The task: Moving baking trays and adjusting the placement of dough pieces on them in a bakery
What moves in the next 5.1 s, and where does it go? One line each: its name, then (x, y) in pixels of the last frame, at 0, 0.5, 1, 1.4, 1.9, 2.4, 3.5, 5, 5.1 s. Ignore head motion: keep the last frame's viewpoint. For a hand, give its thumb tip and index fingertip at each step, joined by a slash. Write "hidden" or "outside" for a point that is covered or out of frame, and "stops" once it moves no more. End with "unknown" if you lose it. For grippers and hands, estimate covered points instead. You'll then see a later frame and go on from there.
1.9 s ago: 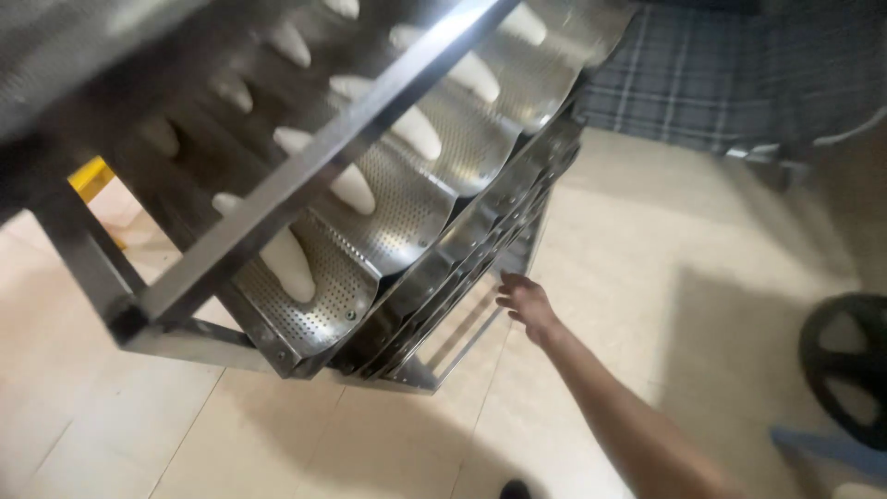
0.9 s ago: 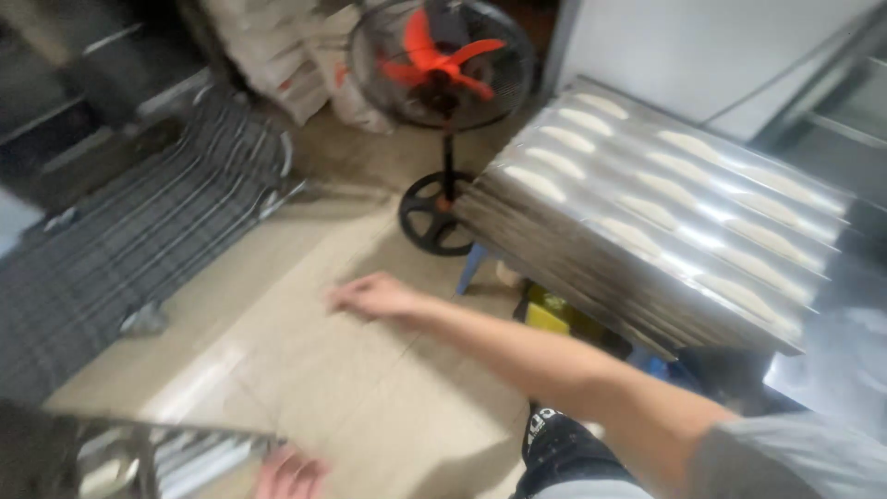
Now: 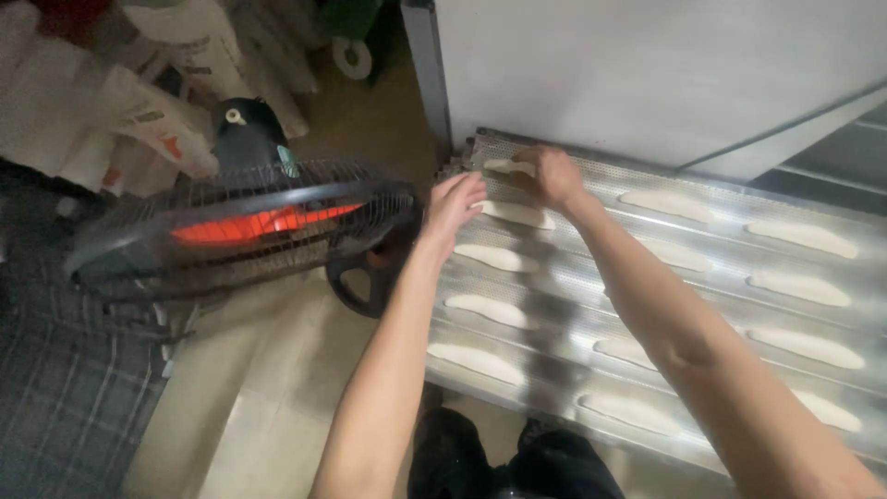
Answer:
long white dough piece: (510, 166) (534, 168) (539, 160) (536, 172) stops
long white dough piece: (486, 309) (486, 309) (486, 309) (486, 309) (486, 309) (486, 309) (486, 309) (469, 299) (469, 302)
left hand: (479, 172)/(477, 172) (528, 144)/(526, 154) (523, 140)/(519, 147) (495, 152)/(488, 155) (515, 179)/(514, 207) (507, 200)/(504, 199) (503, 264)/(502, 252) (460, 258)/(462, 241) (453, 252)/(458, 243)
right hand: (513, 174)/(513, 159) (523, 175)/(527, 156) (550, 171)/(555, 160) (576, 194)/(578, 179) (501, 220)/(500, 212) (537, 216)/(539, 201) (507, 268)/(510, 251) (469, 311)/(463, 299) (471, 315)/(469, 307)

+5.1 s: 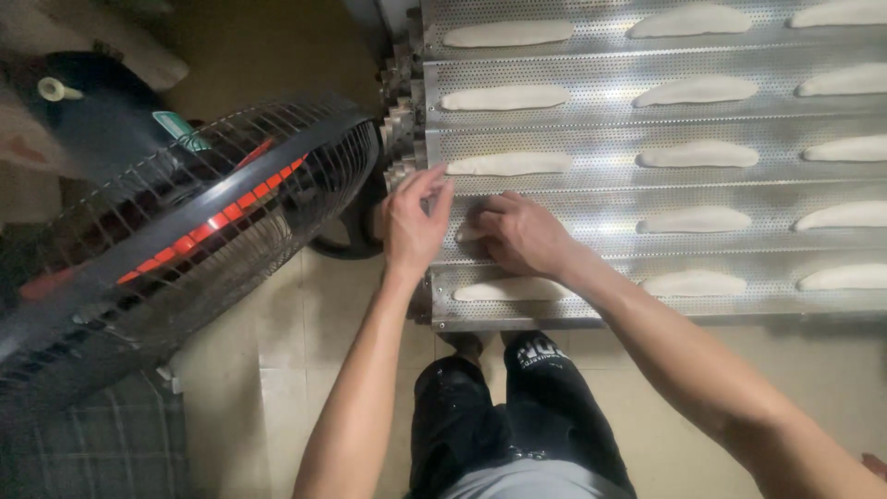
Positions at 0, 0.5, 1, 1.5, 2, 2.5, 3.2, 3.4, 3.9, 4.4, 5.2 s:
long white dough piece: (482, 230) (515, 220) (510, 229) stops
long white dough piece: (509, 290) (509, 290) (509, 290) (477, 293) (508, 285) stops
long white dough piece: (690, 21) (690, 21) hidden hidden hidden hidden (667, 30) (647, 30) outside (680, 24) (688, 18)
left hand: (448, 182)/(448, 167) (504, 212)/(504, 191) (473, 224)/(457, 216) (473, 267)/(471, 262) (515, 293)/(508, 275) (477, 288)/(456, 275) (582, 123)/(577, 125) (647, 0)/(634, 8) outside (628, 27)/(603, 23) (714, 83)/(695, 76)
right hand: (487, 243)/(482, 235) (541, 229)/(533, 209) (555, 227)/(559, 217) (482, 309)/(479, 298) (534, 302)/(528, 275) (557, 301)/(555, 285) (661, 41)/(660, 19) (635, 50)/(632, 33) (734, 5)/outside (735, 31)/(733, 10) (733, 99)/(721, 79)

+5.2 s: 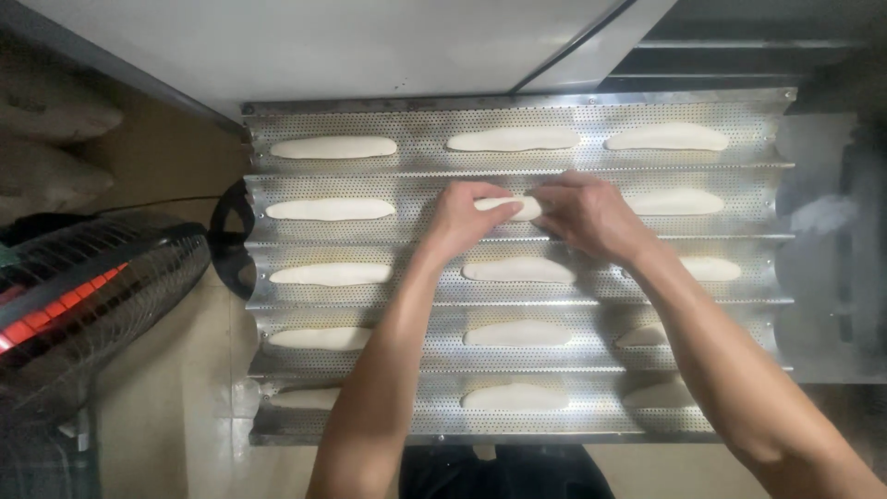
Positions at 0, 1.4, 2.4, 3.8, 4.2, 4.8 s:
long white dough piece: (518, 333) (518, 333) (485, 332) (505, 337) (498, 345) (498, 345)
long white dough piece: (516, 398) (516, 398) (516, 398) (516, 398) (481, 393) (506, 388)
left hand: (515, 213)/(509, 199) (518, 284)/(512, 262) (467, 304)/(459, 294) (454, 335)/(437, 319) (466, 388)/(462, 373) (494, 411)/(488, 385)
right hand: (541, 225)/(531, 205) (536, 288)/(526, 266) (490, 348)/(480, 331) (558, 338)/(560, 320) (481, 414)/(472, 399) (531, 432)/(527, 395)

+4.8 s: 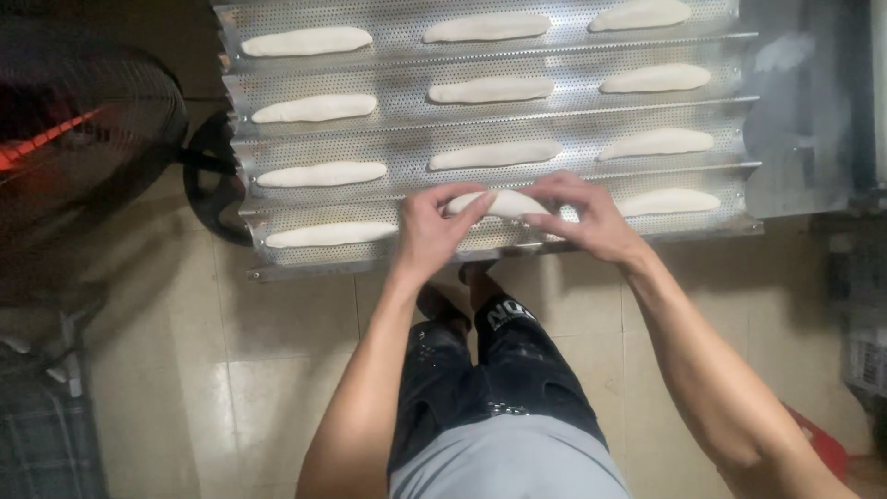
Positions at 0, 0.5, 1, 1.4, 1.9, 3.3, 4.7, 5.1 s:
long white dough piece: (499, 204) (491, 222) (485, 217) stops
long white dough piece: (639, 15) (639, 15) (639, 15) (639, 15) (639, 15) (648, 7) (661, 15) (661, 15)
long white dough piece: (656, 79) (656, 79) (656, 79) (656, 79) (656, 79) (656, 79) (635, 77) (670, 64)
left hand: (489, 202)/(482, 188) (445, 229)/(430, 221) (442, 170)/(442, 170) outside outside (666, 1)/outside (650, 40)/(639, 51) (688, 56)/(667, 52)
right hand: (526, 223)/(520, 195) (543, 227)/(542, 212) (635, 129)/(634, 110) outside outside (675, 14)/outside (625, 105)/(616, 96) (686, 76)/(676, 60)

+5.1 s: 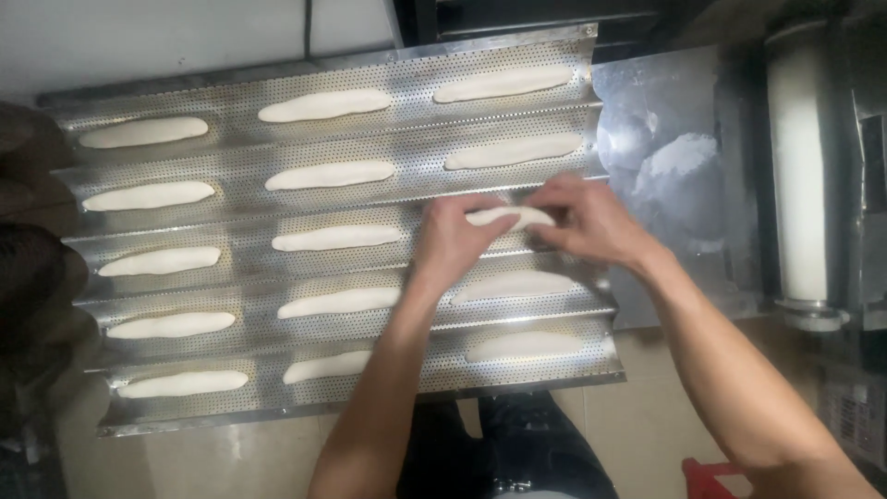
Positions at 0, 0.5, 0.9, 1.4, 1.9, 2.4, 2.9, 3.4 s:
long white dough piece: (524, 347) (524, 347) (524, 347) (524, 347) (524, 347) (524, 347) (495, 343) (530, 349)
left hand: (514, 220)/(503, 207) (479, 223)/(457, 215) (465, 232)/(443, 223) (516, 292)/(507, 282) (512, 304)/(508, 280) (478, 293)/(477, 275) (483, 330)/(478, 318) (526, 359)/(518, 335)
right hand: (527, 229)/(520, 208) (572, 218)/(573, 198) (519, 275)/(512, 261) (537, 311)/(531, 281) (569, 291)/(564, 267) (580, 290)/(575, 268) (491, 363)/(487, 352) (554, 372)/(545, 342)

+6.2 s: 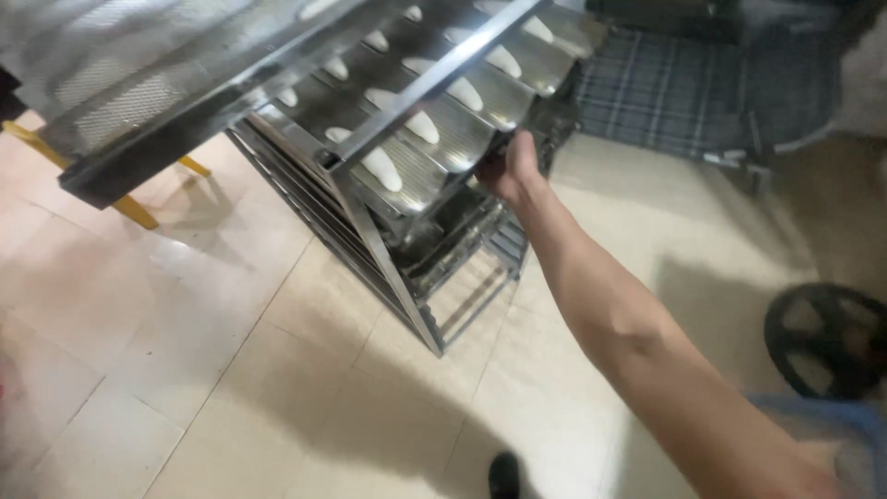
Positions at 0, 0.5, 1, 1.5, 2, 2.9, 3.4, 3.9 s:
perforated metal baguette tray with dough: (460, 191) (653, 289) outside outside outside outside stops
long white dough piece: hidden (585, 92) outside outside outside outside outside outside
right hand: (503, 119)/(490, 131) outside outside outside outside outside outside outside

